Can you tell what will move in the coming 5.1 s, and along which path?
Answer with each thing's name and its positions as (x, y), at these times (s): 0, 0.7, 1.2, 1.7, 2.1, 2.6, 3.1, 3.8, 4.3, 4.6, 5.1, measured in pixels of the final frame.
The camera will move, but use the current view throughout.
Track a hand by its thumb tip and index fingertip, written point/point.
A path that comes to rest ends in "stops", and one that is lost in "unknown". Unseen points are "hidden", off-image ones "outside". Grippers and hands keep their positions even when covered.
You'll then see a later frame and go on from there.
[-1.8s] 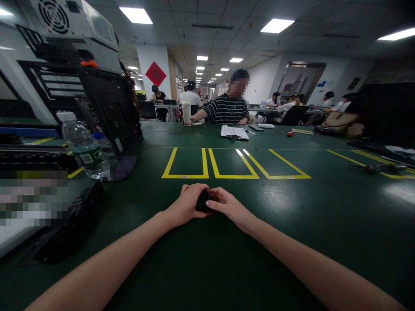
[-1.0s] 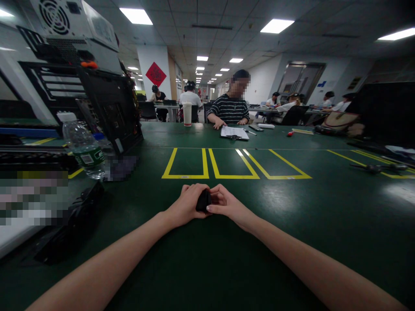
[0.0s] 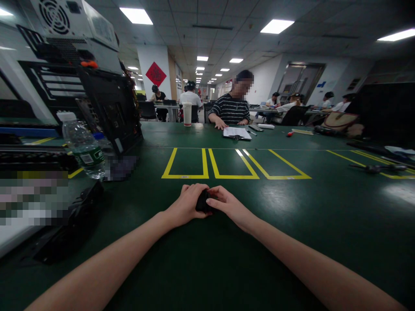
right hand: (210, 201)/(208, 194) (209, 201)/(209, 194) (210, 199)/(208, 193) (210, 199)/(208, 195) (209, 206)/(209, 196) (209, 209)/(209, 196) (209, 202)/(208, 193) (210, 202)/(209, 194) (209, 202)/(209, 193) (210, 210)/(210, 195) (209, 202)/(208, 195)

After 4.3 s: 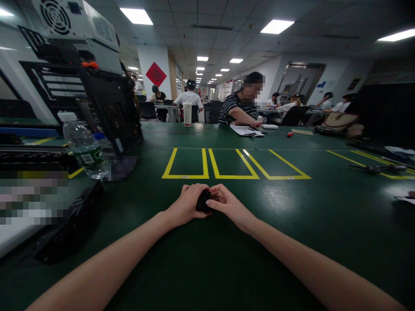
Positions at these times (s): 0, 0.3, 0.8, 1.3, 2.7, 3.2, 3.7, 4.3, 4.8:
right hand: (209, 202)/(209, 193) (210, 210)/(210, 195) (209, 202)/(208, 194) (209, 202)/(209, 193) (211, 210)/(211, 195) (211, 209)/(210, 195) (210, 204)/(208, 194) (211, 208)/(211, 194) (211, 208)/(216, 195)

